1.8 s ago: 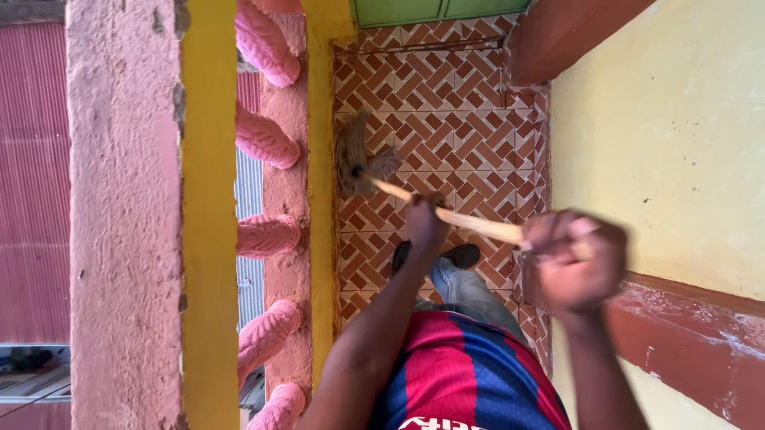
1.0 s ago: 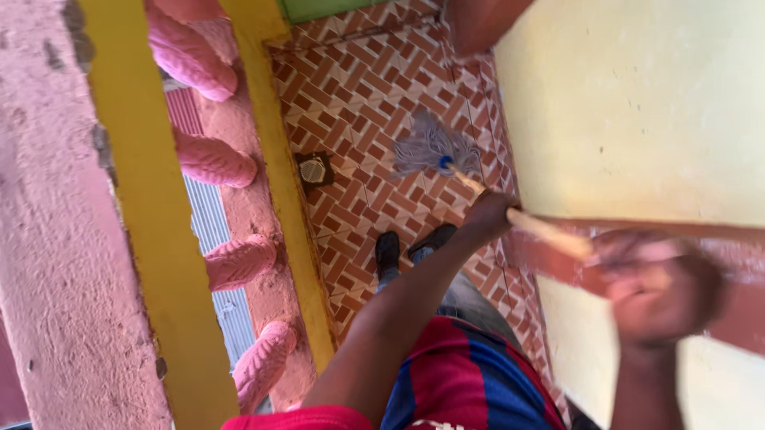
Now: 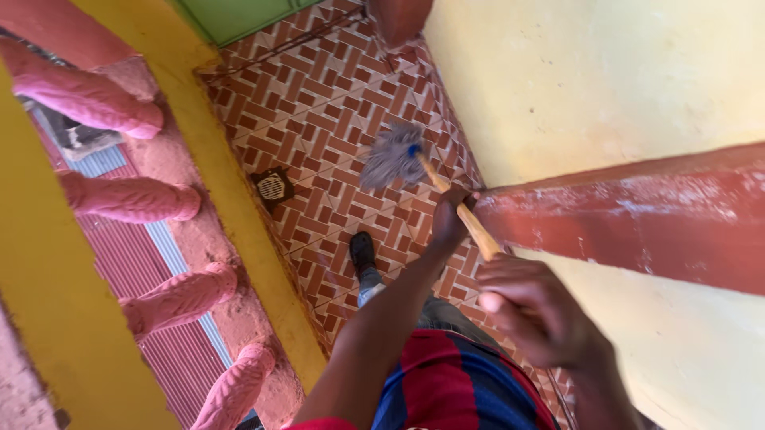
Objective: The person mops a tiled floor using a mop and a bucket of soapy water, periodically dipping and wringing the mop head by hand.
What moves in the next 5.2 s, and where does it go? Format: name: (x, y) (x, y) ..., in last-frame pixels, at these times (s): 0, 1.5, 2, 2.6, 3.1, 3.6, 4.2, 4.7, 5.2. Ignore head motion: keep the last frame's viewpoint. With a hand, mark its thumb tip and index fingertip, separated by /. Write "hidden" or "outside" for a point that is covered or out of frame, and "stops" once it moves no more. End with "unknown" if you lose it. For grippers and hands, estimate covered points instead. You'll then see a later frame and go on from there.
string mop with wooden handle: (447, 190) (521, 230) (524, 245) (403, 310) (421, 331) (474, 347) (473, 299) (501, 333) (494, 341)
left hand: (477, 193)/(472, 194) (530, 237)/(523, 236) (551, 253)/(544, 251) (440, 292)/(437, 288) (459, 297)/(454, 297) (506, 331)/(506, 327) (479, 264)/(486, 268) (544, 313)/(526, 312) (540, 356)/(534, 350)
right hand: (491, 307)/(495, 294) (722, 324)/(707, 325) outside/(754, 328) (630, 352)/(616, 379) outside outside outside outside outside

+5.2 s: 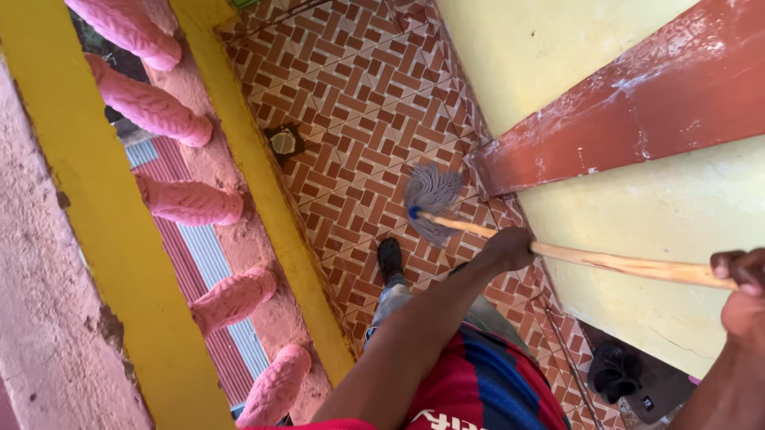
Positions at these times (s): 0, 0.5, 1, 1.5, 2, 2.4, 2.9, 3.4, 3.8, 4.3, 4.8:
string mop with wooden handle: (488, 233) (424, 239) (502, 279) (527, 276) (428, 323) (430, 404) (473, 389) (470, 398) (511, 392) (592, 373) (598, 389)
left hand: (536, 253)/(531, 250) (455, 234)/(456, 231) (517, 249)/(517, 244) (557, 257)/(553, 253) (452, 298)/(453, 294) (472, 349)/(464, 347) (514, 337)/(512, 332) (523, 376)/(518, 364) (541, 356)/(534, 351) (607, 356)/(591, 355) (631, 400)/(628, 393)
right hand: outside/(763, 299) (644, 222)/(634, 254) (752, 284)/(755, 326) outside (631, 393)/(626, 405) (636, 414)/outside outside outside outside outside outside

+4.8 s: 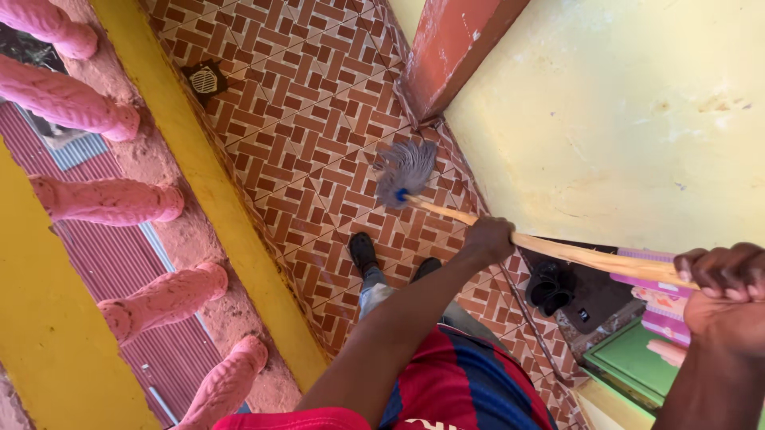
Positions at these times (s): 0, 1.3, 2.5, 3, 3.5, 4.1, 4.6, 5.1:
string mop with wooden handle: (470, 220) (507, 258) (452, 314) (420, 376) (525, 368) (573, 390) (517, 396) outside
left hand: (513, 241)/(512, 238) (528, 245)/(517, 250) (498, 321)/(496, 316) (447, 328)/(441, 332) (532, 310)/(527, 310) (598, 349)/(587, 346) (557, 377)/(551, 367) (508, 423)/(497, 420)
right hand: outside/(747, 302) (712, 371)/(695, 366) (741, 383)/(732, 399) (625, 414)/(640, 419) outside outside outside outside

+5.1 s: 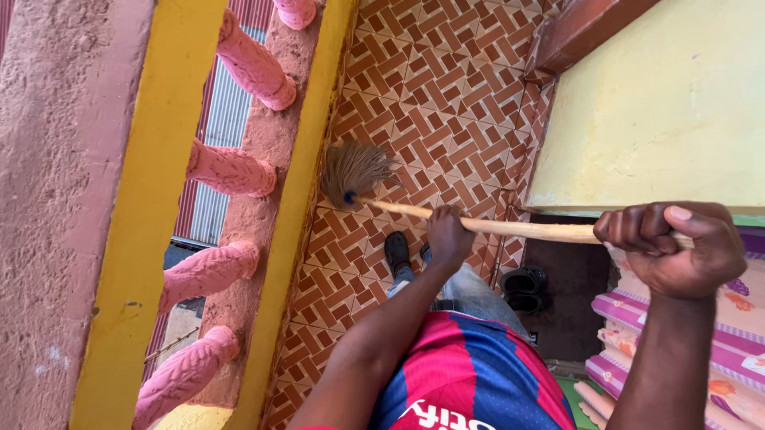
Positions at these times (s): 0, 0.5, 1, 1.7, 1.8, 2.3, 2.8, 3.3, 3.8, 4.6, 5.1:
string mop with wooden handle: (426, 214) (483, 206) (552, 249) (502, 294) (492, 310) (530, 342) (554, 362) (520, 368) (435, 387) outside outside
left hand: (472, 226)/(465, 218) (525, 221)/(518, 219) (575, 280)/(573, 273) (517, 290)/(511, 286) (498, 298)/(496, 295) (549, 314)/(538, 312) (576, 355)/(561, 344) (571, 409)/(562, 396) (481, 367)/(474, 364) (356, 387)/(360, 384) (338, 412)/(346, 412)
right hand: (678, 211)/(681, 248) (655, 264)/(657, 304) (749, 329)/(722, 335) outside/(748, 406) (733, 399)/(718, 415) outside outside outside outside (334, 412)/(345, 418) outside

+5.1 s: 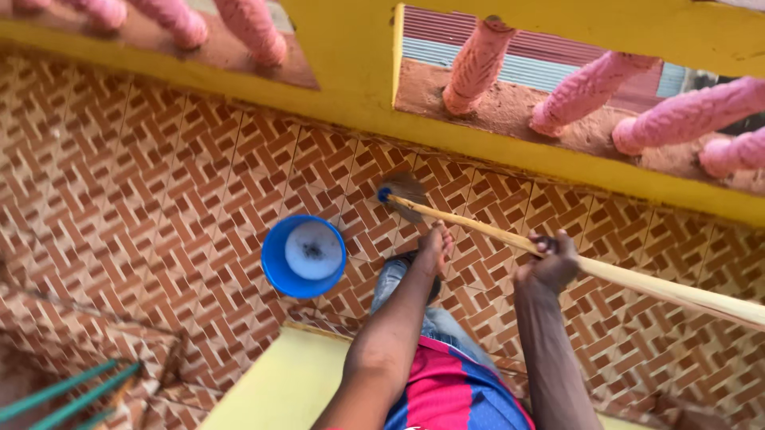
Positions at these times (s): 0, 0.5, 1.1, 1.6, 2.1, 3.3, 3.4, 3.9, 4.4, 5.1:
string mop with wooden handle: (490, 232) (420, 247) (357, 245) (276, 283) (245, 320) (320, 273) (330, 275) (323, 278) (332, 278) (307, 280)
left hand: (443, 220)/(444, 228) (391, 217)/(396, 221) (327, 258)/(340, 251) (292, 287)/(303, 292) (306, 270)/(318, 269) (315, 275)/(322, 274) (310, 270)/(315, 265) (329, 287)/(346, 279) (345, 277)/(356, 277) (262, 288)/(268, 256)
right hand: (560, 230)/(560, 236) (734, 263)/(710, 286) (446, 211)/(436, 218) (289, 256)/(293, 262) (246, 321)/(256, 306) (358, 288)/(364, 282) (370, 288)/(378, 282) (281, 260)/(291, 277) (287, 265)/(294, 276) (286, 258)/(290, 272)

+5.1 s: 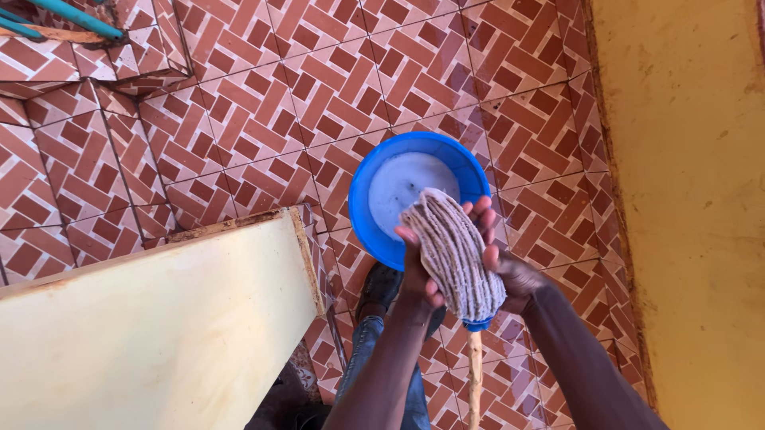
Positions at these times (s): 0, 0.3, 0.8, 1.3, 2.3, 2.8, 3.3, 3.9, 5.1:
string mop with wooden handle: (475, 320) (479, 317) (448, 298) (426, 290) (518, 335) (475, 332) (441, 290) (428, 276) (474, 353)
left hand: (398, 227)/(468, 199) (436, 179)/(450, 171) (457, 199)/(448, 185) (437, 207)/(421, 184) (442, 203)/(460, 180) (487, 209)/(479, 221) (462, 198)/(449, 188) (460, 203)/(443, 195) (472, 290)/(420, 249)
right hand: (500, 252)/(438, 247) (474, 261)/(435, 255) (415, 244)/(411, 241) (401, 231)/(408, 240) (479, 288)/(463, 270) (432, 289)/(432, 273) (412, 237)/(417, 232) (418, 239)/(431, 239) (475, 230)/(428, 230)

